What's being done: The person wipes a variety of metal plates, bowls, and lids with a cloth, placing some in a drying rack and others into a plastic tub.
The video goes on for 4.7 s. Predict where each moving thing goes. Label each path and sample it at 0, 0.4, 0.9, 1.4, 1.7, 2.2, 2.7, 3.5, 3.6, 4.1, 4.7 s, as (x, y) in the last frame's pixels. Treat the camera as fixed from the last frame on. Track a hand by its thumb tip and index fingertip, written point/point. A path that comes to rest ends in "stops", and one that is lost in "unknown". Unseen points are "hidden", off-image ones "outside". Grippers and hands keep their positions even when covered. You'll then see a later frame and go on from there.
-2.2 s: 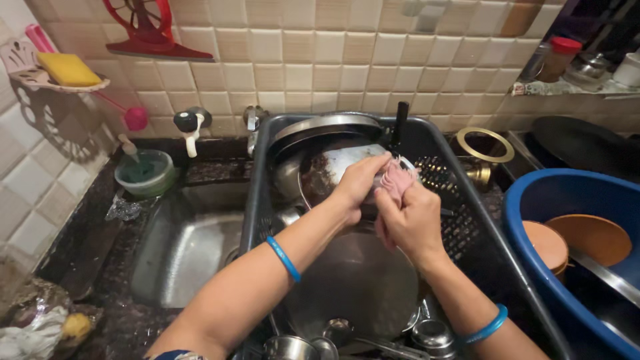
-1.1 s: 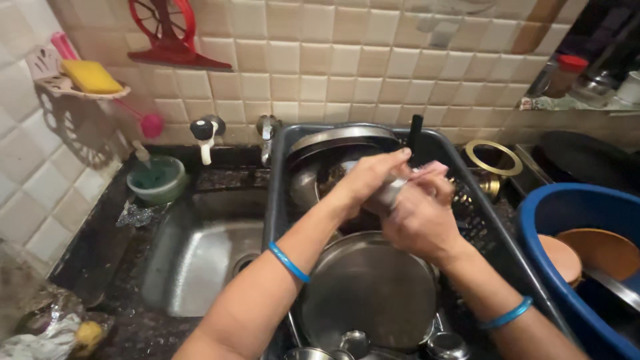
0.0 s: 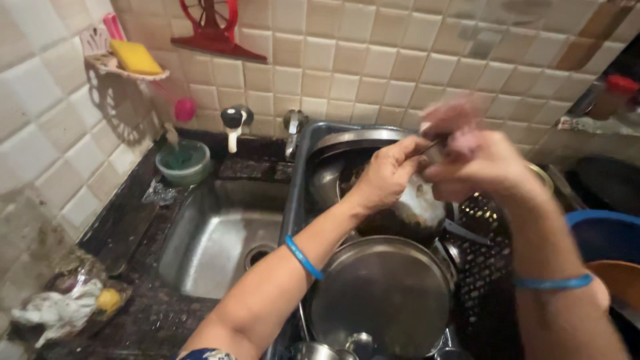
pink cloth: (455, 122) (449, 156) (415, 189) (442, 183) (474, 224) outside outside (498, 243) (449, 224) (433, 246) (445, 254)
small steel cup: (432, 152) (440, 187) (396, 184) (423, 188) (459, 179) outside hidden hidden hidden hidden hidden
left hand: (419, 162)/(429, 154) (435, 170)/(445, 161) (399, 161)/(403, 180) (427, 168)/(428, 164) (460, 194)/(461, 159) outside outside/(607, 358) (468, 208)/(468, 188) (425, 200)/(427, 189) (387, 200)/(381, 190) (406, 245)/(394, 230)
right hand: (429, 160)/(414, 148) (475, 148)/(442, 148) (395, 215)/(397, 206) (412, 208)/(423, 206) (455, 201)/(452, 182) outside outside (471, 219)/(461, 189) (433, 210)/(427, 185) (418, 221)/(418, 203) (424, 232)/(423, 209)

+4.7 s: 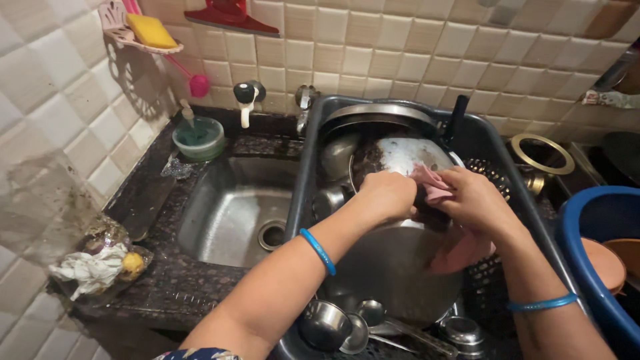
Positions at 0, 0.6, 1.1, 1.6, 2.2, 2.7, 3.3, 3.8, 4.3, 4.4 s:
pink cloth: (452, 225) (536, 196) (522, 159) (563, 67) (430, 106) (436, 129) (597, 138) (426, 146) (399, 152) (418, 162)
large round steel plate: (390, 272) (456, 264) (468, 184) (457, 180) (454, 111) (448, 112) (456, 146) (444, 142) (437, 132) (444, 141)
left hand: (413, 216)/(401, 201) (449, 179)/(451, 196) (452, 205)/(477, 181) (435, 189)/(447, 154) (355, 76)/(411, 81) (363, 80)/(404, 96) (343, 103)/(367, 111) (375, 94)/(389, 71) (370, 96)/(375, 70) (386, 103)/(390, 73)
right hand: (432, 203)/(432, 180) (590, 136)/(574, 121) (544, 114)/(518, 114) (462, 82)/(463, 86) (407, 99)/(402, 81) (381, 144)/(374, 122) (607, 108)/(591, 99) (399, 169)/(393, 152) (390, 172)/(384, 158) (414, 123)/(413, 109)

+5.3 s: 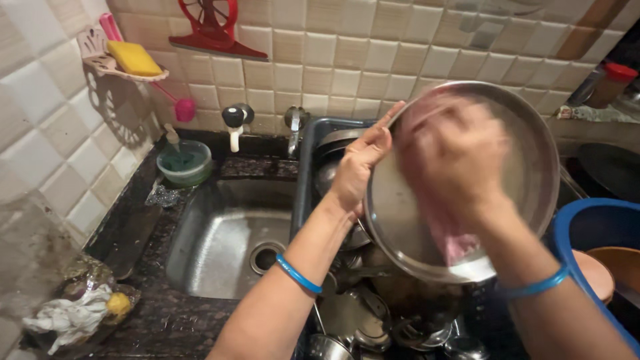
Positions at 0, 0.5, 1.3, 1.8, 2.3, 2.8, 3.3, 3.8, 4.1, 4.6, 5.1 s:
pink cloth: (438, 180) (469, 294) outside outside outside outside (527, 190) (479, 228) (480, 231) (560, 195) (554, 142)
large round steel plate: (462, 182) (442, 171) outside outside outside outside outside stops
scorched domed metal lid: (399, 204) (399, 204) (399, 204) (399, 204) (399, 204) (399, 204) (399, 204) (409, 216) (411, 223) (462, 217) (482, 193)
left hand: (387, 130)/(402, 107) (371, 111)/(375, 91) outside outside outside outside (507, 216)/(515, 207) (389, 180)/(374, 163) (377, 172)/(363, 174) (432, 168)/(445, 175) (473, 153)/(468, 173)
right hand: (426, 139)/(428, 132) (433, 262)/(436, 239) outside outside outside outside (503, 216)/(532, 160) (480, 232)/(482, 207) (479, 235)/(482, 211) (541, 194)/(556, 179) (560, 144)/(561, 142)

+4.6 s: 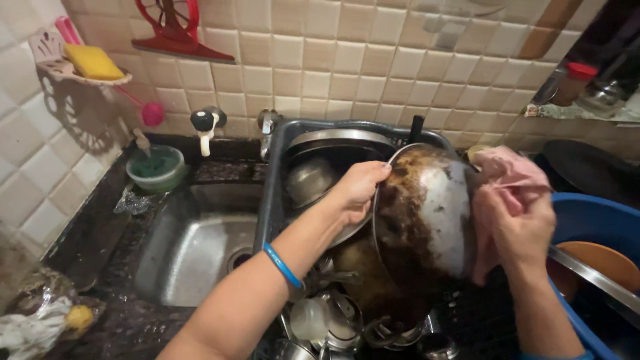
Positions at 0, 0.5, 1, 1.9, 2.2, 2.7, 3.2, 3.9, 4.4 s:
pink cloth: (500, 190) (482, 139) (450, 198) (563, 162) (598, 184) (391, 242) (440, 217) (398, 216) (408, 245)
scorched domed metal lid: (425, 215) (434, 192) (438, 149) (462, 155) (467, 203) (434, 207) (431, 197) (439, 212) (427, 187)
left hand: (389, 167)/(401, 174) (411, 152)/(413, 171) (362, 135)/(380, 134) (369, 128)/(391, 145) (374, 153)/(391, 165) (389, 159)/(390, 142) (394, 177)/(399, 132) (403, 161)/(407, 139) (361, 127)/(377, 120)
right hand: (482, 190)/(496, 175) (487, 141)/(489, 139) (391, 219)/(399, 206) (579, 127)/(567, 114) (580, 178)/(560, 165) (414, 267)/(399, 260) (457, 231)/(459, 199) (396, 208)/(403, 162) (421, 269)/(417, 250)

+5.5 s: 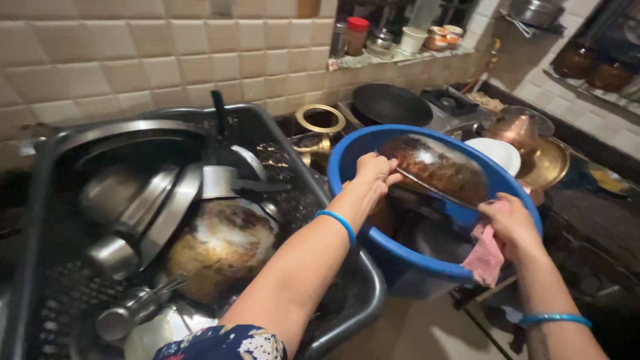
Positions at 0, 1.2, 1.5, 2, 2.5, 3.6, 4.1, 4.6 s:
pink cloth: (485, 255) (298, 221) (258, 238) (231, 244) (197, 203) (210, 183) (195, 195) (194, 194)
scorched domed metal lid: (437, 172) (310, 191) stops
small steel cup with flared rim: (113, 257) (113, 257) (113, 257) (83, 244) (189, 227) (211, 186) stops
left hand: (392, 161)/(389, 152) (264, 134)/(280, 121) (195, 185)/(205, 178) (112, 274)/(103, 234) (144, 250)/(178, 202) (184, 156)/(211, 167) (176, 152)/(202, 166) (183, 161)/(201, 164)
right hand: (481, 204)/(495, 188) (260, 185)/(254, 151) (227, 231)/(208, 193) (210, 249)/(184, 206) (207, 172)/(209, 173) (193, 204)/(191, 182) (178, 216)/(167, 198) (184, 231)/(179, 209)

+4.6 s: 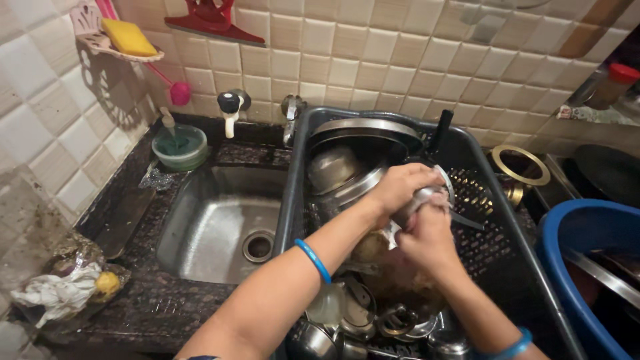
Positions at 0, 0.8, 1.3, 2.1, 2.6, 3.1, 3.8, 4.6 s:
pink cloth: (432, 203) (463, 243) (420, 164) (405, 215) (410, 256) (523, 234) outside (604, 317)
small steel cup with flared rim: (425, 195) (440, 211) (431, 197) (434, 199) (436, 201) (511, 205) (632, 264) (607, 252)
left hand: (438, 172)/(444, 179) (434, 181)/(440, 187) (428, 187)/(436, 184) (429, 177)/(439, 198) (446, 184)/(454, 185) (506, 242)/(520, 183) outside/(594, 217) (592, 242)/(598, 235)
right hand: (406, 230)/(415, 211) (458, 222)/(453, 183) (425, 210)/(445, 169) (393, 235)/(401, 231) (419, 219)/(410, 203) (529, 202)/(539, 186) (639, 290)/outside (582, 280)/(582, 242)

